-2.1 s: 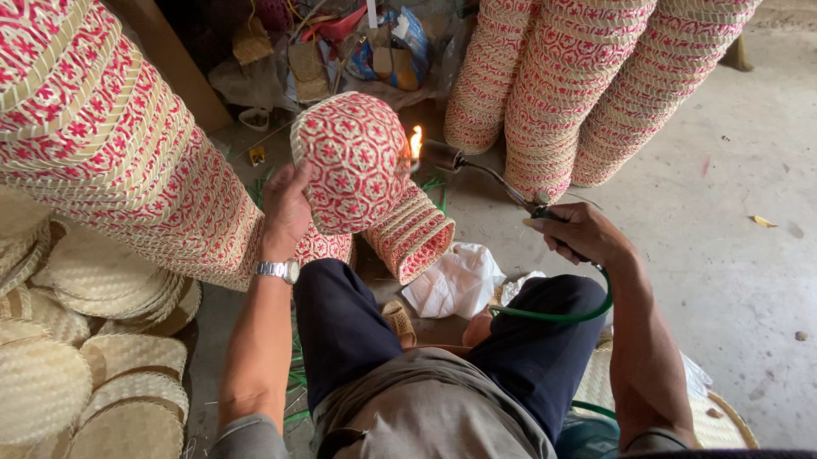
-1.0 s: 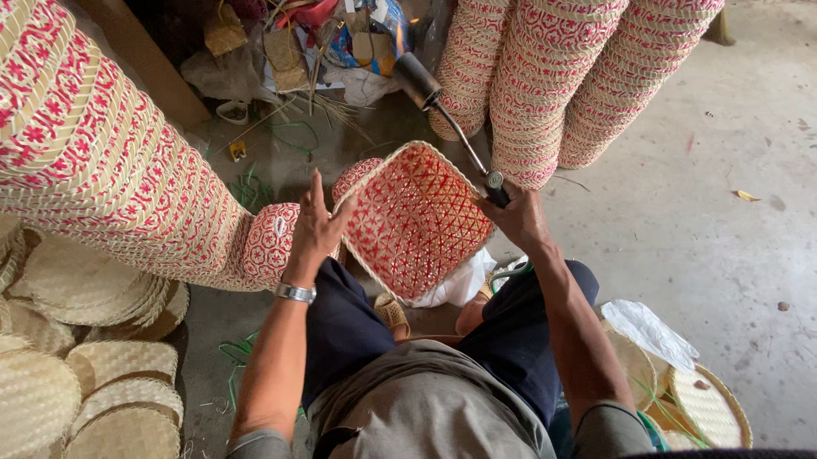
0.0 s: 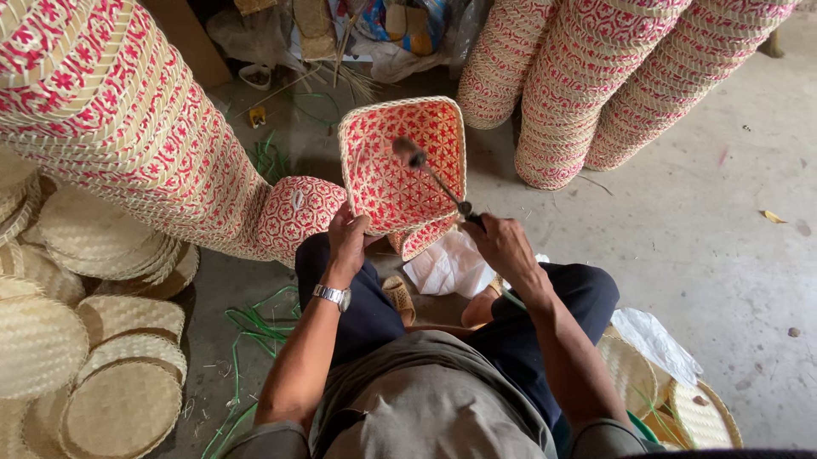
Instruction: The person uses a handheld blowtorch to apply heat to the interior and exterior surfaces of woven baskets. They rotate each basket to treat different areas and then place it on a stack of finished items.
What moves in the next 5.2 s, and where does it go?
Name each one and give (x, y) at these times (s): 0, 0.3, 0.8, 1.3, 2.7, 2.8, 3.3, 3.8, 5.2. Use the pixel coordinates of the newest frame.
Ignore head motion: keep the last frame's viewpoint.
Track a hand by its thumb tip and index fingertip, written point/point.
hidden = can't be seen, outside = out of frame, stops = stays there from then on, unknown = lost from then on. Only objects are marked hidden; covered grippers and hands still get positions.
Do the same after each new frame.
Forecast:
handheld gas blowtorch: (443, 187) (434, 217) (446, 174) (483, 139) (461, 138) (460, 134) (451, 125) (446, 125) (478, 136)
red-patterned woven basket: (403, 163) (379, 150) (362, 148) (317, 130) (296, 187) (291, 179) (285, 185) (284, 187) (290, 203)
short stack of nested red-patterned baskets: (421, 237) (421, 237) (421, 237) (421, 237) (421, 237) (421, 237) (421, 237) (421, 237) (415, 161)
left hand: (368, 216)/(368, 200) (362, 212)/(363, 197) (362, 214)/(357, 196) (302, 196)/(266, 178) (311, 177)/(309, 171) (286, 167)/(277, 155) (269, 174)/(264, 164) (282, 183)/(275, 175) (406, 181)/(400, 188)
right hand: (464, 226)/(480, 234) (466, 250)/(475, 248) (467, 219)/(483, 223) (492, 205)/(494, 216) (471, 192)/(480, 213) (472, 191)/(480, 211) (463, 181)/(472, 200) (462, 181)/(471, 198) (471, 195)/(481, 202)

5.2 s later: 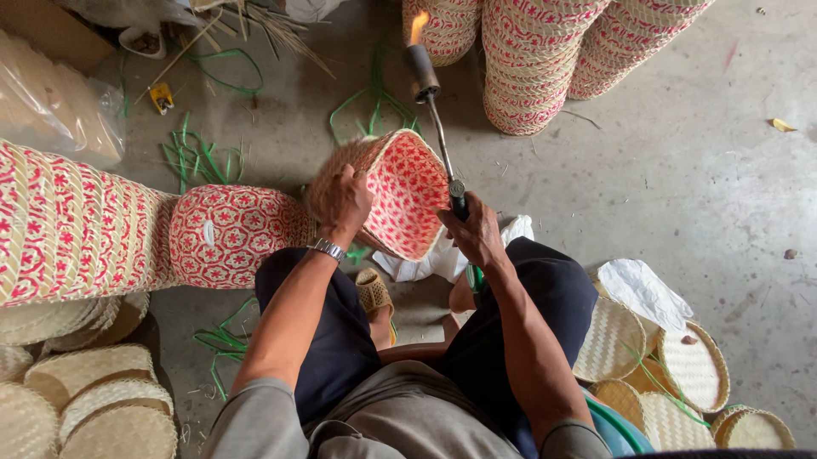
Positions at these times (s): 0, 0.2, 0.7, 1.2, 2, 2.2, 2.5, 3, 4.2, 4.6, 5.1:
handheld gas blowtorch: (439, 134) (456, 131) (414, 165) (477, 178) (470, 190) (451, 199) (461, 202) (570, 192) (445, 199) (394, 246) (396, 223)
red-patterned woven basket: hidden hidden hidden (382, 257) (386, 267) (387, 272) (389, 282) (393, 278) (240, 152) (178, 133) (200, 136)
red-patterned woven basket: (408, 194) (406, 210) (461, 264) (425, 324) (428, 342) (422, 351) (430, 366) (468, 391) (506, 443) stops
short stack of nested red-patterned baskets: (364, 194) (384, 232) (391, 234) hidden hidden hidden hidden outside stops
left hand: (363, 183)/(358, 192) (351, 191)/(345, 196) (412, 248)/(398, 236) (361, 257)/(343, 224) (355, 251)/(327, 227) (409, 264)/(370, 222) (405, 268)/(399, 244) (342, 268)/(339, 262) (255, 228)/(233, 210) (201, 219)/(183, 203) (216, 223)/(199, 212)
right hand: (440, 212)/(453, 215) (456, 211)/(470, 211) (408, 246)/(419, 244) (438, 270)/(456, 277) (435, 284)/(449, 286) (427, 292)/(440, 292) (433, 295)/(446, 291) (498, 273)/(510, 287) (475, 284)/(484, 269) (448, 308)/(459, 297) (444, 288)/(463, 279)

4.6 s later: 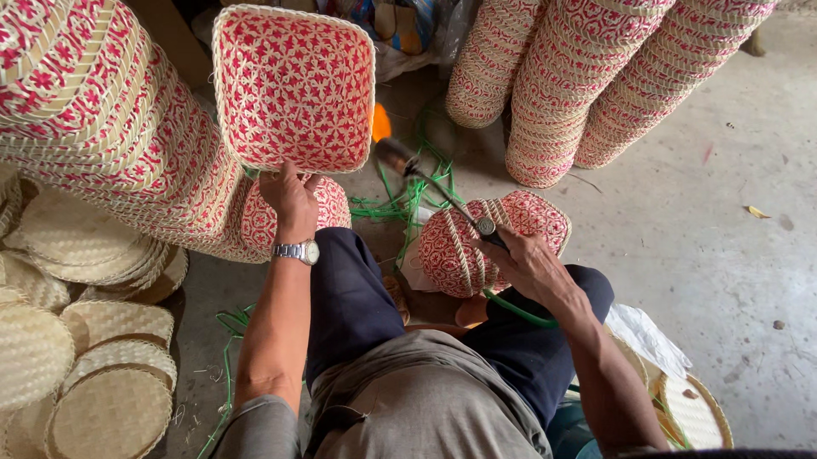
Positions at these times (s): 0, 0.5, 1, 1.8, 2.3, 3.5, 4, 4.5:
handheld gas blowtorch: (444, 194) (449, 173) (475, 158) (481, 158) (480, 142) (453, 165) (435, 179) (510, 121)
red-patterned woven basket: (295, 89) (309, 95) (334, 104) (355, 123) (372, 146) (401, 167) (412, 162) (434, 178)
left hand: (291, 159)/(279, 145) (300, 166)/(288, 155) (307, 170)/(296, 158) (307, 170)/(301, 164) (322, 172)/(325, 158) (353, 183)/(352, 176) (374, 204)/(368, 191) (403, 235)/(396, 221)
right hand: (482, 249)/(492, 247) (482, 231)/(497, 231) (499, 214)/(518, 223) (504, 211)/(517, 225) (507, 199)/(518, 215) (474, 220)/(486, 221) (464, 234)/(472, 230) (488, 194)/(503, 205)

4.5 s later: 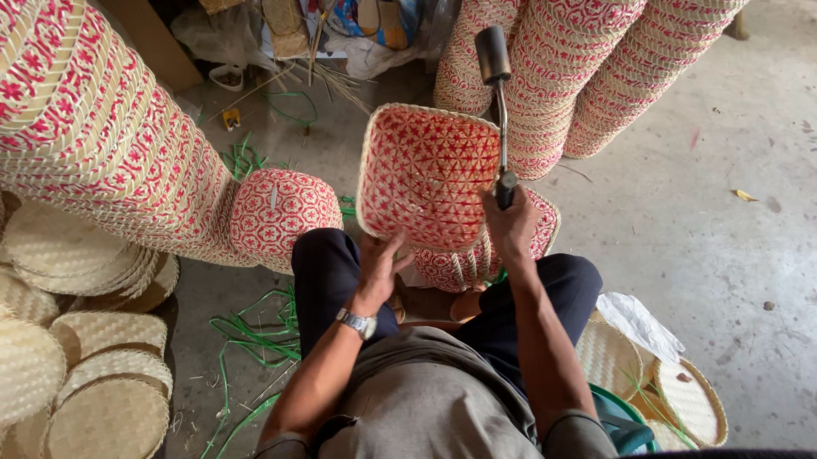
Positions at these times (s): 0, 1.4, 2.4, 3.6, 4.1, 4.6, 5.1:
handheld gas blowtorch: (502, 117) (415, 195) (431, 209) (466, 158) (452, 145) (420, 199) (412, 202)
red-patterned woven basket: (428, 176) (376, 147) (302, 127) (339, 127) (375, 146) (390, 143) (397, 146)
left hand: (398, 234)/(391, 220) (352, 206)/(339, 188) (309, 190)/(295, 183) (312, 188)/(298, 172) (333, 190)/(328, 174) (343, 183)/(342, 175) (344, 178)/(347, 184)
right hand: (481, 191)/(497, 201) (446, 230)/(446, 228) (473, 249)/(465, 245) (493, 205)/(509, 231) (479, 192)/(492, 221) (454, 230)/(458, 236) (451, 237)/(450, 236)

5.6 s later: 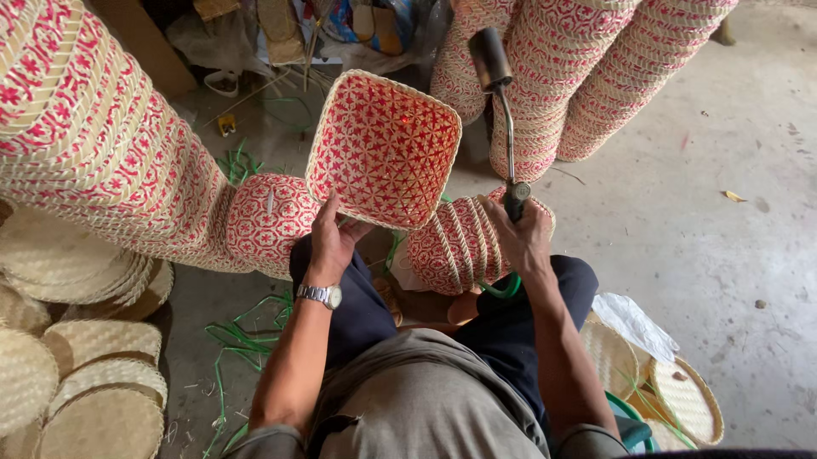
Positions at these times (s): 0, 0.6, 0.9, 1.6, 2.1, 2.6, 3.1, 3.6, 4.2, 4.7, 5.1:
handheld gas blowtorch: (508, 128) (488, 112) (444, 162) (406, 190) (482, 169) (464, 182) (492, 169) (467, 172) (503, 171) (491, 183) (500, 175)
red-patterned woven basket: (384, 149) (404, 176) (383, 171) (383, 154) (353, 134) (349, 155) (345, 169) (346, 180) (335, 179) (320, 171) (309, 160)
left hand: (332, 194)/(345, 187) (415, 266)/(414, 231) (398, 235)/(398, 227) (374, 233)/(370, 233) (335, 168)/(336, 159) (306, 157)/(310, 141) (283, 154)/(289, 159) (294, 158)/(294, 155) (273, 152)/(278, 154) (230, 148)/(252, 141) (209, 160)/(244, 138)
right hand: (486, 201)/(501, 219) (468, 191)/(484, 195) (474, 217)/(482, 221) (449, 223)/(452, 230) (519, 215)/(530, 242) (518, 219)/(526, 244) (538, 211)/(557, 241) (531, 215)/(545, 240) (551, 213)/(568, 244) (561, 225)/(574, 255) (561, 221)/(569, 253)

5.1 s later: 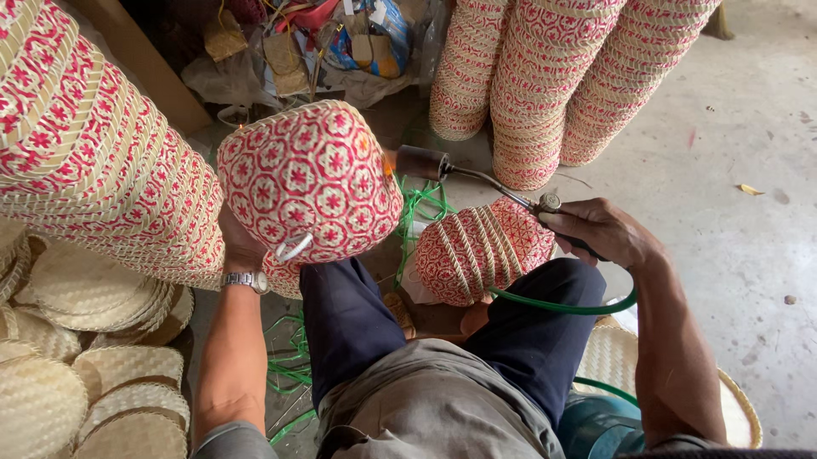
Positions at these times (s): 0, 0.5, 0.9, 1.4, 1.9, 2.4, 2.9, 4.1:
handheld gas blowtorch: (488, 180) (484, 186) (461, 199) (468, 182) (472, 197) (494, 170) (477, 168) (492, 175)
red-patterned woven basket: (310, 181) (301, 155) (311, 134) (320, 131) (316, 129) (329, 148) (341, 158) (337, 160)
left hand: (218, 188)/(249, 166) (237, 196)/(264, 173) (267, 183)/(288, 159) (263, 178)/(285, 156) (243, 170)/(263, 148) (253, 158)/(271, 147) (289, 160)/(289, 183) (269, 176)/(285, 189)
right hand: (550, 219)/(561, 249) (539, 225)/(552, 252) (513, 231)/(521, 251) (517, 229)/(517, 246) (528, 224)/(543, 252) (548, 211)/(556, 241) (524, 206)/(538, 235) (539, 204)/(545, 231)

